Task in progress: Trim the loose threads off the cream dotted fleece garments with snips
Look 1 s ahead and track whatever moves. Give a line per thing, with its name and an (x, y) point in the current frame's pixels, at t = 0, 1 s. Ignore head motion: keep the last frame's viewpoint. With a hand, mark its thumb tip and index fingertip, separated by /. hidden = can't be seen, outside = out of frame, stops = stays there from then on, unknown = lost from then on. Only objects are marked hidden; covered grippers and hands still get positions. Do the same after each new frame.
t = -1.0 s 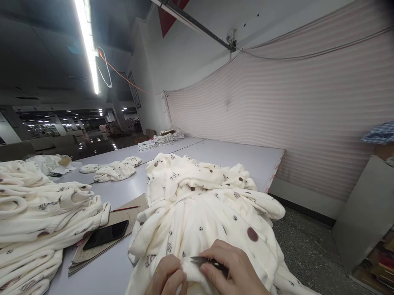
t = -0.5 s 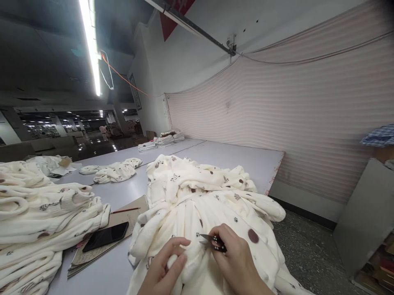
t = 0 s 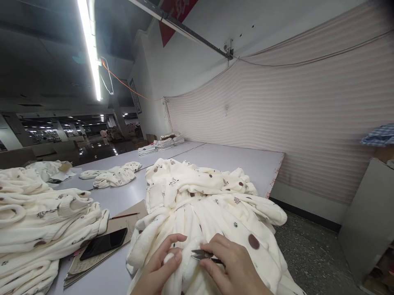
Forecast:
black thread snips: (206, 256) (214, 241)
right hand: (206, 263)/(199, 254) (205, 246)/(206, 254)

